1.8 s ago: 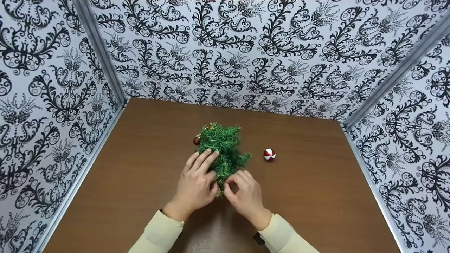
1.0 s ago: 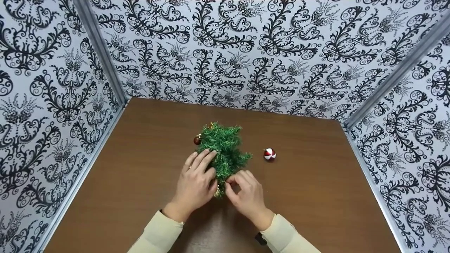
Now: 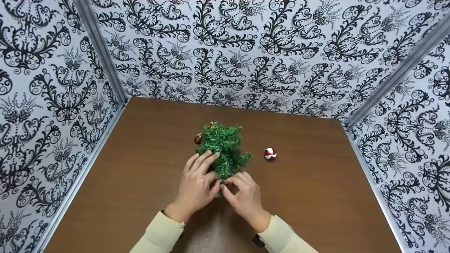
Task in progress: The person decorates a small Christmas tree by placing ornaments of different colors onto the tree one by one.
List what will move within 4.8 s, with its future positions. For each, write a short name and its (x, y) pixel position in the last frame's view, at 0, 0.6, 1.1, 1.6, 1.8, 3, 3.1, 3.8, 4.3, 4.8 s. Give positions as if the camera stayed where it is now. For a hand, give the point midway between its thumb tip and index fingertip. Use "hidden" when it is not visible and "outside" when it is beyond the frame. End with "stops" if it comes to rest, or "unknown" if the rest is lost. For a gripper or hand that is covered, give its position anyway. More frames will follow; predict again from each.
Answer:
left hand: (219, 182) (218, 186) (213, 187) (218, 182) (218, 181) (215, 183) (215, 183) (226, 173) stops
right hand: (226, 187) (227, 189) (223, 192) (228, 186) (228, 185) (228, 187) (228, 187) (241, 183) (269, 167) (274, 157)

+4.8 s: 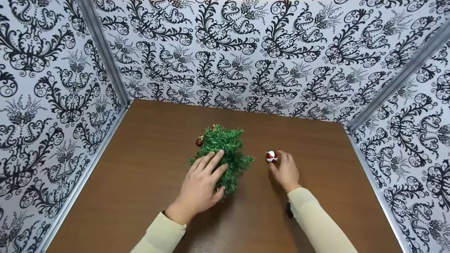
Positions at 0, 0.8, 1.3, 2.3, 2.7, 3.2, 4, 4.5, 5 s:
red and white ball ornament: (271, 157) (270, 157) (270, 157) (271, 158) (271, 158) (271, 158) (272, 158) (272, 161) (267, 167)
left hand: (227, 178) (230, 176) (228, 175) (221, 170) (215, 168) (209, 166) stops
right hand: (276, 160) (272, 158) (272, 159) (273, 159) (273, 159) (273, 159) (275, 160) (275, 163) (270, 171)

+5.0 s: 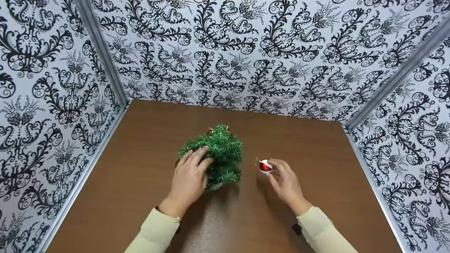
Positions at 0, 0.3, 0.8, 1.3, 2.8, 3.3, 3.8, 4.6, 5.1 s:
red and white ball ornament: (266, 167) (261, 171) (253, 179) (246, 185) (242, 190) (233, 193) stops
left hand: (209, 166) (210, 166) (211, 168) (216, 171) (233, 181) (235, 184) stops
right hand: (269, 170) (264, 176) (257, 184) (251, 191) (246, 195) (239, 193) (235, 187) (237, 187) (240, 190)

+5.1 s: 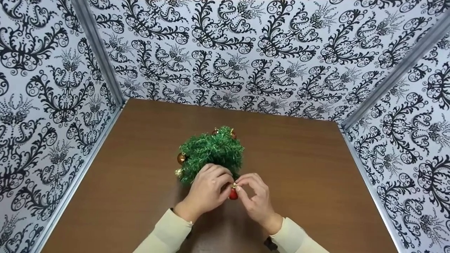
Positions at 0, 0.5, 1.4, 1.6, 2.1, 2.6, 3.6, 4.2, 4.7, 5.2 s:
red and white ball ornament: (233, 193) (235, 194) (235, 194) (231, 199) (224, 201) (223, 197) stops
left hand: (233, 184) (233, 185) (234, 184) (232, 187) (221, 191) (220, 185) (217, 184) stops
right hand: (238, 189) (240, 191) (239, 190) (237, 191) (230, 191) (228, 187) stops

